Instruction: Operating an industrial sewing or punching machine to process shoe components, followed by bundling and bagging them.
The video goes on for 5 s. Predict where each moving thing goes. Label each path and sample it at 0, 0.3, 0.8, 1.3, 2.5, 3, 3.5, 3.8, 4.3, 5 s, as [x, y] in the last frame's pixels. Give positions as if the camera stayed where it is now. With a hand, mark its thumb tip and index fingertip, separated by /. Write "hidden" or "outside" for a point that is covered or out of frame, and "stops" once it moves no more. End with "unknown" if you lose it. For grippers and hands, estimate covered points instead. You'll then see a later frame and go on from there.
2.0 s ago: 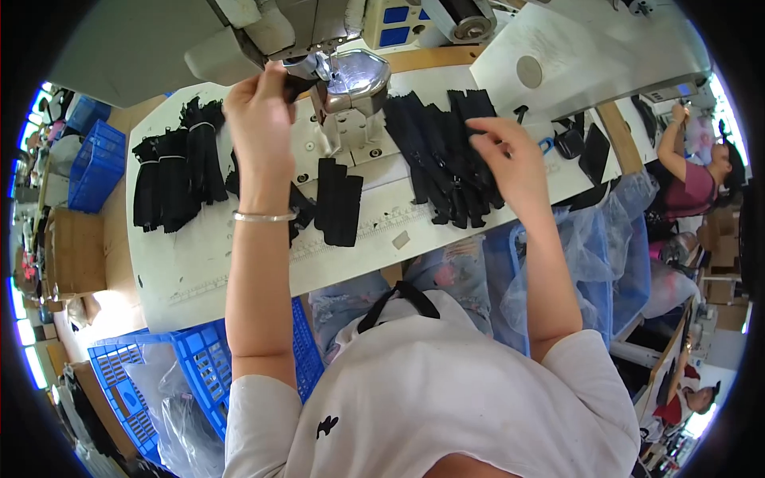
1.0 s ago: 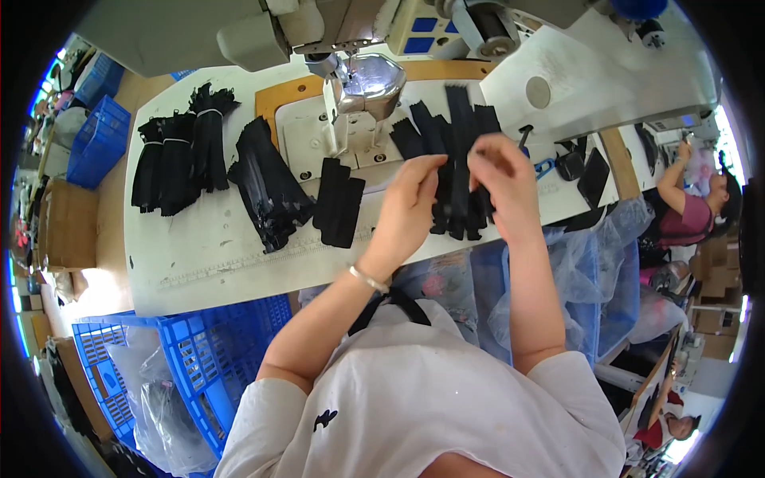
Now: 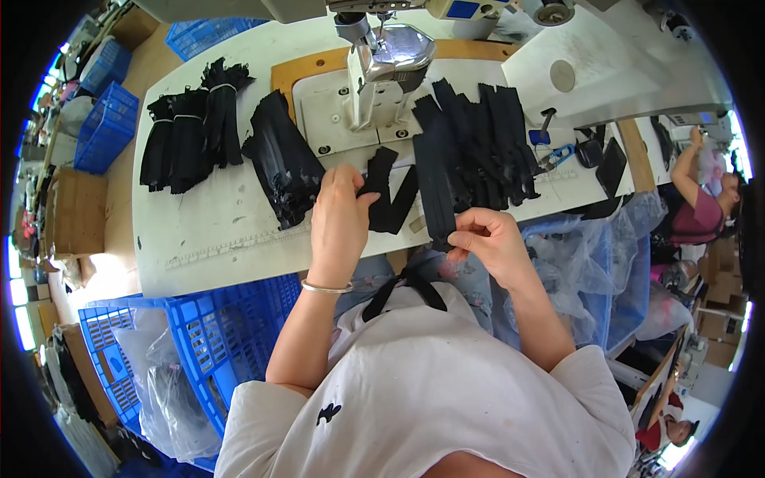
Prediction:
black zipper: [435, 191] [401, 179] [360, 157] [357, 154] [374, 104] [370, 94] [374, 66] [355, 56] [274, 98] hidden
left hand: [370, 190]/[358, 181] [365, 188]/[369, 193] [374, 185]/[370, 206] [385, 182]/[372, 210] [370, 71]/[379, 96] [365, 95]/[363, 135] [349, 41]/[363, 60] [340, 29]/[353, 47] [269, 113]/[272, 139] [502, 165]/[504, 143]
right hand: [449, 236]/[451, 233] [427, 228]/[430, 215] [391, 204]/[394, 204] [394, 203]/[395, 212] [393, 149]/[396, 160] [391, 134]/[393, 150] [390, 87]/[391, 103] [483, 142]/[473, 155] [468, 156]/[472, 146] [550, 105]/[553, 94]

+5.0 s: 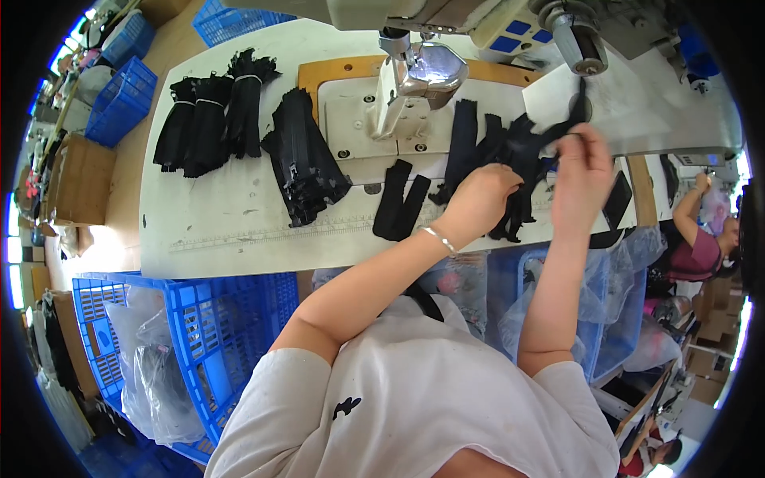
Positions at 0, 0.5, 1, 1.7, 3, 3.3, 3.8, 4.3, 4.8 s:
black zipper: [564, 125] [467, 173] [481, 204] [395, 186] [376, 135] [396, 124] [404, 120] [403, 107] [410, 89]
left hand: [514, 189]/[519, 168] [462, 188]/[454, 192] [392, 214]/[380, 207] [382, 210]/[395, 214] [384, 153]/[382, 181] [394, 113]/[400, 139] [405, 84]/[406, 109] [397, 119]/[384, 157] [395, 74]/[398, 103]
right hand: [568, 137]/[572, 127] [457, 244]/[454, 238] [488, 257]/[500, 214] [417, 236]/[420, 228] [415, 216]/[416, 217] [417, 186]/[418, 191] [419, 159]/[419, 169] [420, 161]/[417, 171] [419, 113]/[418, 126]

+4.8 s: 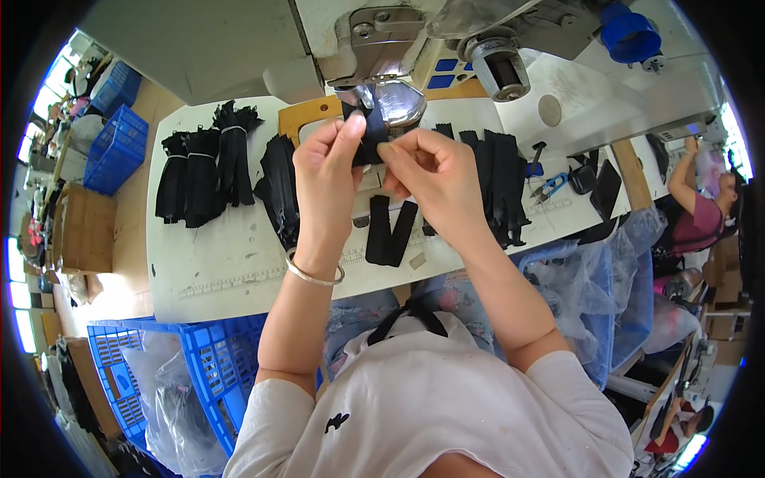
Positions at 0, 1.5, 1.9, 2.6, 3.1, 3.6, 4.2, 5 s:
black zipper: hidden [503, 147] [437, 238] [397, 228] [359, 201] [360, 202] [357, 206] [362, 172]
left hand: [355, 117]/[362, 144] [388, 215]/[388, 209] [444, 244]/[428, 262] [376, 238]/[380, 249] [385, 242]/[389, 247] [385, 230]/[386, 250] [378, 226]/[379, 249] [355, 134]/[359, 156]
right hand: [382, 151]/[383, 163] [491, 195]/[498, 164] [459, 290]/[459, 291] [430, 269]/[425, 263] [399, 257]/[400, 255] [397, 250]/[401, 266] [393, 249]/[399, 265] [383, 225]/[390, 239]

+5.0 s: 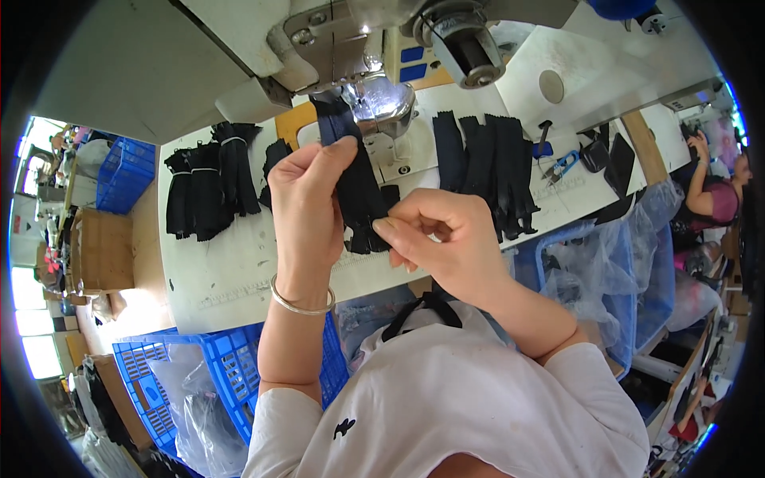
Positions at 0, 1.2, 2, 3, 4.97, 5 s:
black zipper: [355, 173] [361, 154] [363, 152] [339, 98] hidden hidden
left hand: [344, 135]/[351, 157] [350, 112]/[360, 130] [361, 178]/[359, 189] [327, 100]/[331, 102] [404, 221]/[385, 229] [396, 226]/[379, 234]
right hand: [381, 226]/[390, 239] [378, 185]/[387, 201] [386, 194]/[390, 203] [493, 154]/[477, 151] [456, 270]/[452, 259] [460, 262]/[457, 248]

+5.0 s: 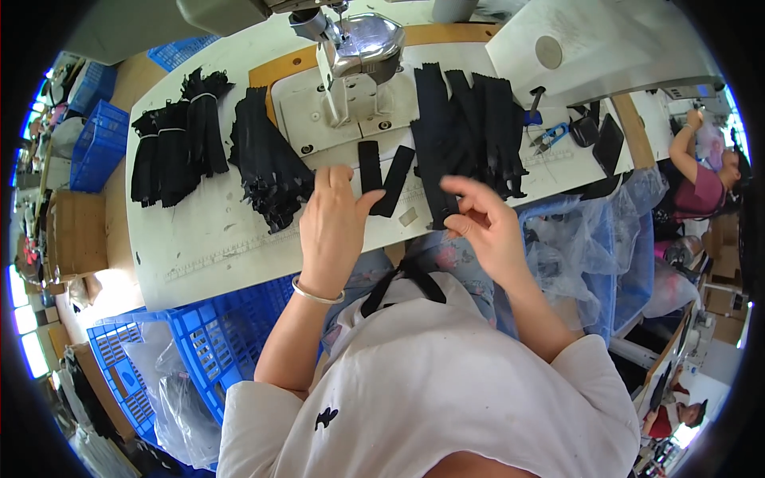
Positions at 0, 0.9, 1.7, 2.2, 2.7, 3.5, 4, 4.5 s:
black zipper: [433, 173] [360, 180] [347, 164] [326, 116] [341, 110] [342, 110] [347, 98] [345, 72]
left hand: [375, 186]/[356, 194] [355, 201]/[372, 206] [368, 197]/[366, 206] [325, 121]/[331, 152] [326, 74]/[340, 102] [329, 73]/[334, 103] [345, 128]/[345, 141] [328, 59]/[336, 76]
right hand: [444, 226]/[441, 211] [384, 214]/[389, 212] [380, 210]/[386, 227] [372, 189]/[380, 201] [368, 156]/[376, 171] [358, 144]/[365, 158] [371, 146]/[376, 166] [356, 81]/[363, 104]

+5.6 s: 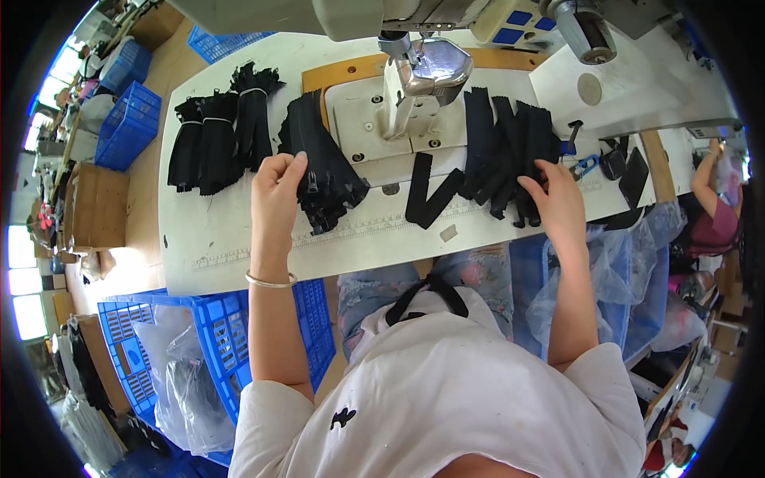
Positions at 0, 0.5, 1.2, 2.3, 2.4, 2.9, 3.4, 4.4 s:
black zipper: [311, 143] [357, 139] stops
black zipper: hidden hidden [553, 98] [545, 161] [544, 156] [524, 96] [531, 98] [535, 122]
left hand: [301, 155]/[301, 165] [476, 210]/[475, 192] [521, 169]/[515, 143] [548, 177]/[538, 189] [529, 162]/[520, 175] [448, 237]/[443, 215] [412, 237]/[414, 221] [369, 235]/[374, 225]
right hand: [532, 180]/[542, 167] [531, 174]/[538, 167] [550, 138]/[559, 107] [538, 208]/[536, 199] [529, 217]/[528, 210] [509, 150]/[511, 128] [522, 137]/[520, 109] [615, 166]/[609, 156]

